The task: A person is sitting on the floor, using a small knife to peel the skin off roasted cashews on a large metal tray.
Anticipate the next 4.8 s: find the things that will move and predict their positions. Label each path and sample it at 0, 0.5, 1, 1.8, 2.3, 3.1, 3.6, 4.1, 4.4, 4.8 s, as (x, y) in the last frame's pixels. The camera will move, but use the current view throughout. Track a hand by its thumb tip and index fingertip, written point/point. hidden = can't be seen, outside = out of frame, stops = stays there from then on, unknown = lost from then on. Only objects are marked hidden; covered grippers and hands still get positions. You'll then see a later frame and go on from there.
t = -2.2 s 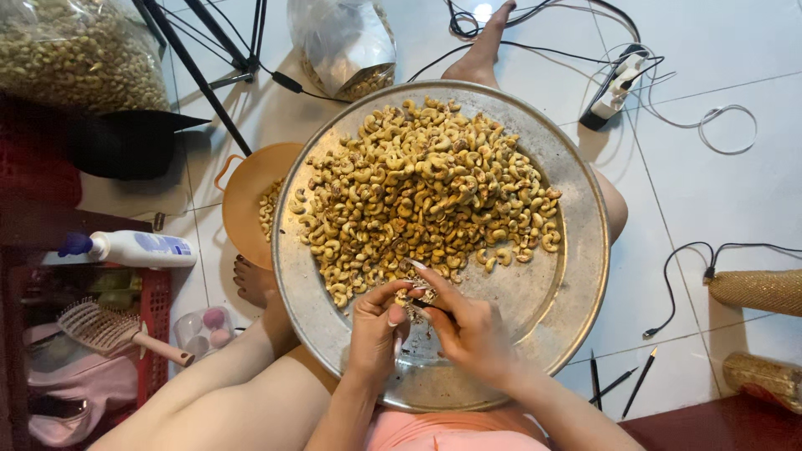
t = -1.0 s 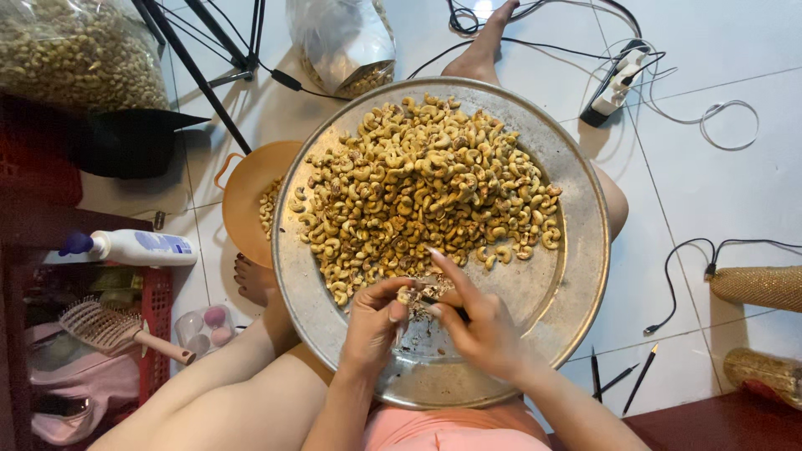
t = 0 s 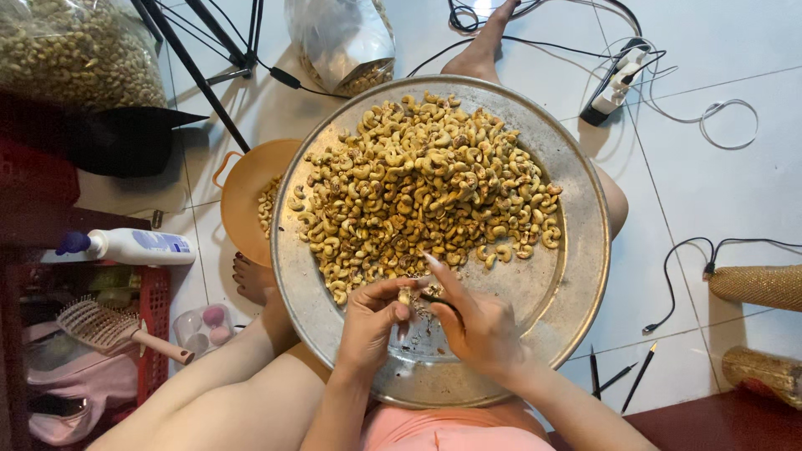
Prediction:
left hand: (410, 306)/(415, 285) (418, 308)/(408, 283) (420, 312)/(413, 286) (426, 315)/(415, 288) (430, 315)/(420, 288) (401, 296)/(416, 281) (399, 303)/(419, 288) (398, 300)/(422, 288) (408, 303)/(423, 286) (409, 305)/(425, 289)
right hand: (434, 306)/(437, 265) (427, 316)/(414, 267) (430, 314)/(417, 277) (436, 319)/(414, 275) (436, 317)/(417, 277) (442, 309)/(426, 269) (437, 305)/(412, 274) (445, 304)/(428, 270) (437, 312)/(418, 273) (438, 318)/(419, 276)

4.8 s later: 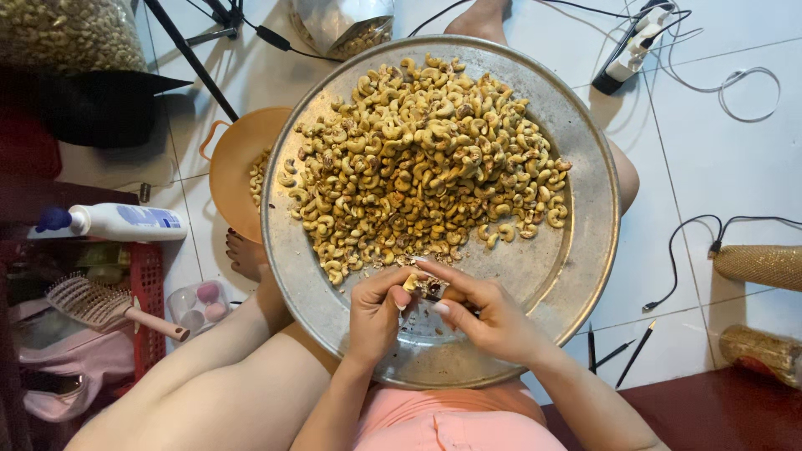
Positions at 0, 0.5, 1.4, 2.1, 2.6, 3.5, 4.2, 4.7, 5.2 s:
small black-handled knife: (431, 297) (461, 271) (494, 262) (456, 275) (431, 296) (438, 288) (444, 283) (454, 280) (436, 293)
cashew nut: hidden hidden hidden (410, 269) (412, 281) (399, 274) (391, 270) (402, 264) (413, 283)
left hand: (406, 290)/(424, 272) (410, 269)/(423, 257) (440, 255)/(449, 254) (411, 276)/(416, 255) (406, 287)/(421, 274) (399, 281)/(404, 259) (403, 273)/(417, 260) (405, 271)/(411, 248) (407, 289)/(425, 275)
right hand: (436, 304)/(417, 260) (471, 283)/(463, 249) (497, 269)/(484, 237) (456, 281)/(441, 242) (435, 303)/(418, 262) (441, 298)/(430, 245) (444, 292)/(429, 249) (455, 289)/(443, 244) (440, 302)/(419, 260)

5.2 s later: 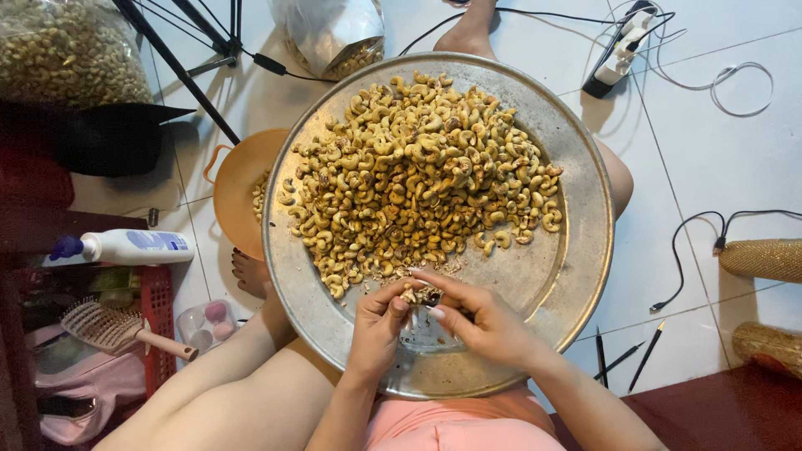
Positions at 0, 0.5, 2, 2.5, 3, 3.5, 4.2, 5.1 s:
small black-handled knife: (430, 303) (429, 303) (452, 289) (435, 299) (440, 297) (437, 300) (431, 304) (502, 268)
left hand: (402, 301)/(421, 286) (399, 300)/(421, 286) (400, 295)/(405, 274) (420, 304)/(415, 284) (409, 305)/(407, 276) (408, 291)/(417, 270) (411, 301)/(419, 286) (438, 261)/(427, 250)
right hand: (434, 312)/(412, 272) (432, 312)/(415, 272) (450, 298)/(452, 251) (441, 309)/(428, 262) (443, 306)/(431, 260) (440, 310)/(429, 256) (434, 312)/(421, 260) (505, 276)/(502, 234)

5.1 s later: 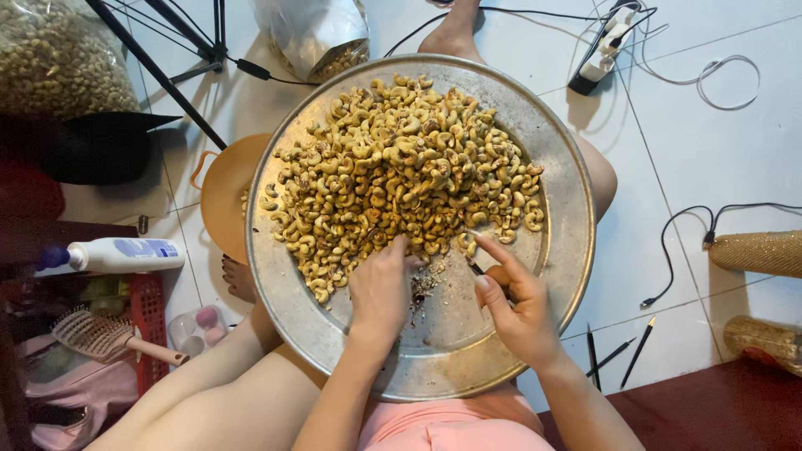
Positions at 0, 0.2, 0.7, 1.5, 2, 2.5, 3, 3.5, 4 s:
small black-handled knife: (477, 269) (466, 276) (442, 290) (407, 306) (405, 306) (404, 302) stops
left hand: (419, 264)/(408, 253) (416, 269)/(406, 257) (381, 282)/(394, 270) (372, 305)/(400, 292) (375, 301)/(399, 292) (371, 301)/(399, 290) (375, 301)/(396, 289) (372, 289)/(390, 284) (374, 289)/(394, 285)
right hand: (481, 278)/(477, 236) (469, 283)/(461, 244) (441, 299)/(430, 260) (409, 315)/(394, 272) (408, 314)/(394, 272) (408, 312)/(392, 266) (409, 311)/(392, 261) (413, 309)/(394, 269) (414, 307)/(396, 271)

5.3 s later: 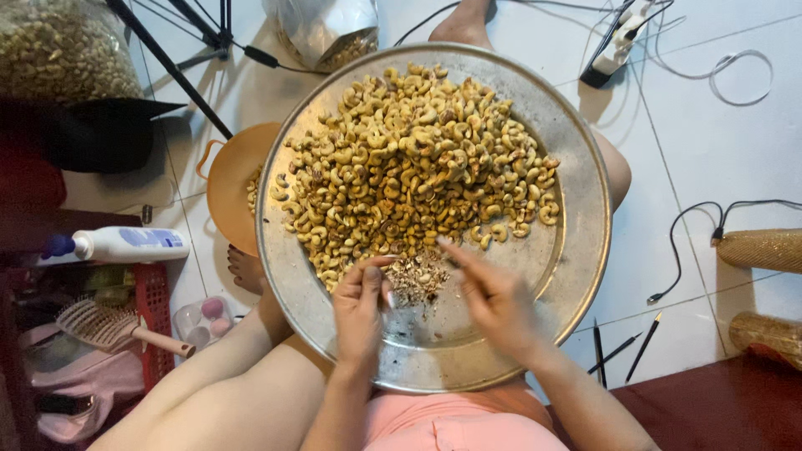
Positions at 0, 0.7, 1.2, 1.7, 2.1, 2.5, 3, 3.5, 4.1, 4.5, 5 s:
small black-handled knife: hidden (455, 271) (448, 273) (437, 288) (430, 296) (431, 292) (486, 267) (480, 271) (489, 254) (510, 250) (470, 279)
left hand: (373, 265)/(389, 260) (407, 273)/(414, 273) (411, 279)/(405, 271) (406, 284)/(407, 269) (409, 288)/(413, 284) (403, 286)/(415, 280) (443, 244)/(430, 233) (417, 258)/(430, 253) (388, 250)/(410, 260) (484, 253)/(481, 228) (414, 284)/(420, 274)
right hand: (462, 271)/(440, 242) (460, 278)/(438, 257) (452, 277)/(431, 259) (446, 295)/(426, 261) (433, 303)/(410, 271) (438, 300)/(413, 271) (488, 274)/(476, 241) (484, 278)/(467, 249) (489, 268)/(477, 234) (516, 258)/(502, 226) (469, 288)/(460, 246)

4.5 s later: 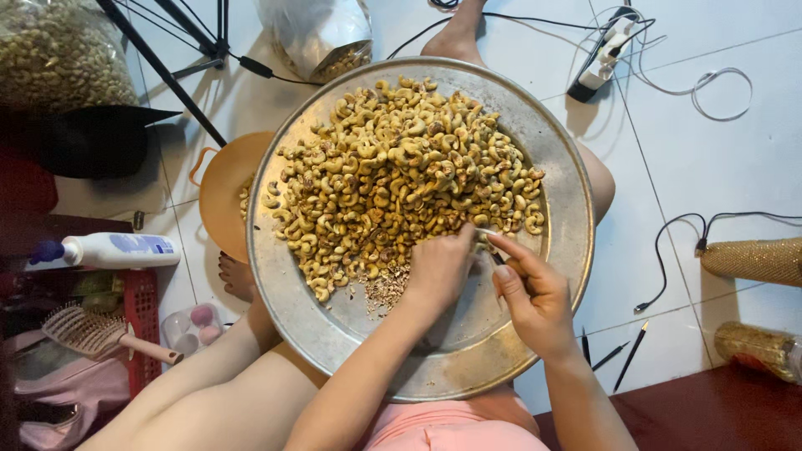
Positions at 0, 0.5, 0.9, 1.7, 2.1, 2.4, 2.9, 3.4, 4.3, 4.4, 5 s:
small black-handled knife: (497, 258) (458, 286) (425, 306) (407, 310) (407, 311) (408, 312) (418, 306) (409, 309) (413, 306) (429, 299) (501, 266)
left hand: (475, 261)/(471, 237) (404, 291)/(411, 281) (379, 305)/(403, 294) (388, 307)/(394, 298) (389, 307)/(395, 305) (392, 308)/(397, 308) (387, 306)/(396, 321) (399, 309)/(400, 323) (392, 307)/(402, 336) (397, 301)/(422, 302) (462, 262)/(463, 235)
right hand: (503, 266)/(490, 234) (458, 295)/(449, 253) (427, 317)/(409, 281) (416, 320)/(396, 287) (421, 315)/(397, 289) (417, 325)/(396, 288) (425, 317)/(411, 288) (418, 323)/(396, 290) (434, 316)/(410, 291) (457, 308)/(440, 275) (502, 277)/(499, 238)

